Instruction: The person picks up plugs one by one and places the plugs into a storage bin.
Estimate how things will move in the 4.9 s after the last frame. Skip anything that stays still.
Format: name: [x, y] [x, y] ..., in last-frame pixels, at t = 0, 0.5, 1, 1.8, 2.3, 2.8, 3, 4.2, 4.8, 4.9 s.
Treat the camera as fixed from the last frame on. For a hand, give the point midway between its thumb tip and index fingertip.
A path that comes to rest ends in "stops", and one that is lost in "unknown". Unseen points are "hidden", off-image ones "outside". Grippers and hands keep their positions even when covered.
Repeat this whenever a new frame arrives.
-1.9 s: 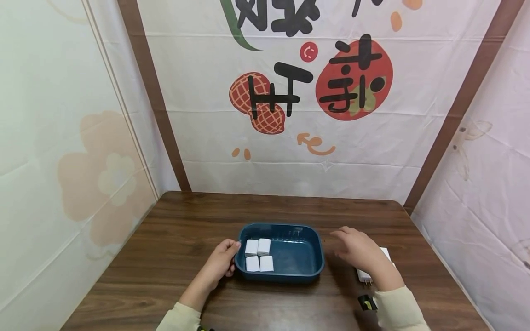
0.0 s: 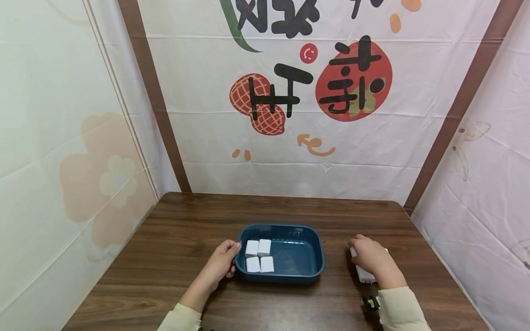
white plug: [354, 252] [355, 252] [354, 252] [350, 250] [345, 244] [335, 239] [330, 239] [308, 245] [294, 245] [294, 245]
right hand: [339, 252] [340, 252] [340, 252] [336, 248] [330, 242] [320, 238] [316, 238] [294, 244] [280, 243] [279, 243]

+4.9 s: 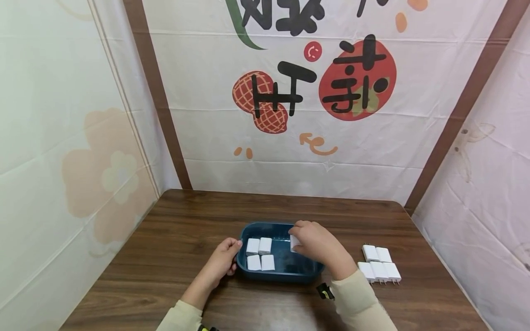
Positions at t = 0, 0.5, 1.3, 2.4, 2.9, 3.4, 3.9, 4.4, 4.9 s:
white plug: [295, 244] [291, 244] [283, 247] stops
right hand: [280, 242] [276, 242] [269, 246] [265, 247] [264, 245] [266, 243] [270, 239] [279, 240] [299, 245]

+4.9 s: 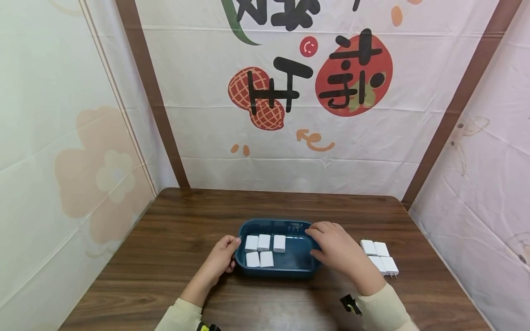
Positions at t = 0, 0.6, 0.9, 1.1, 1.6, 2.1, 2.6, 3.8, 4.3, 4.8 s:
white plug: [369, 260] hidden hidden hidden [361, 265] [362, 266] [362, 265] [354, 255] [346, 253] [336, 252]
right hand: [297, 242] [319, 247] [328, 250] [335, 253] [345, 259] [348, 264] [349, 264] [340, 255] [332, 252] [322, 251]

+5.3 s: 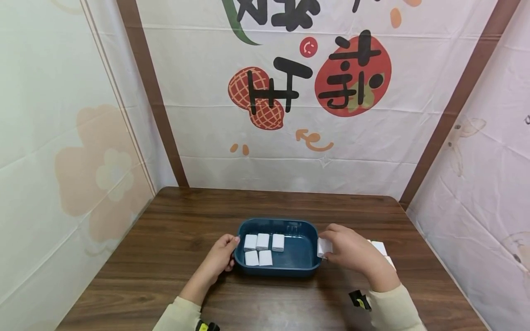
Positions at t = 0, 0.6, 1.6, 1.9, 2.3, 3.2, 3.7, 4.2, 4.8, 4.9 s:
white plug: [325, 247] [311, 244] [294, 250] [291, 252] [287, 254] [284, 256] stops
right hand: [311, 246] [297, 243] [279, 249] [276, 251] [273, 253] [270, 256] [268, 256] stops

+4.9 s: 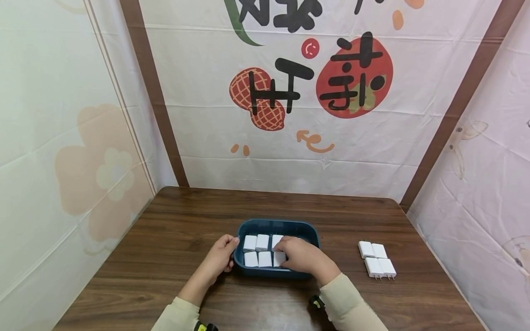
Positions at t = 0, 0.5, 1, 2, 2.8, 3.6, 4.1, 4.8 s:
right hand: [265, 257] [266, 256] [285, 243] [334, 233] [350, 246] [354, 248] [352, 249] [349, 246]

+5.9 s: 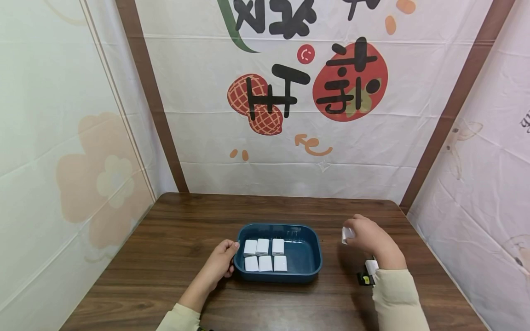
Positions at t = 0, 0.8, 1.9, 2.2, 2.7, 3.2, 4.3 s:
white plug: [349, 236] [331, 236] [311, 238] [306, 240] [300, 243] [296, 245] [292, 247]
right hand: [334, 234] [316, 235] [296, 237] [292, 239] [286, 242] [282, 244] [279, 247]

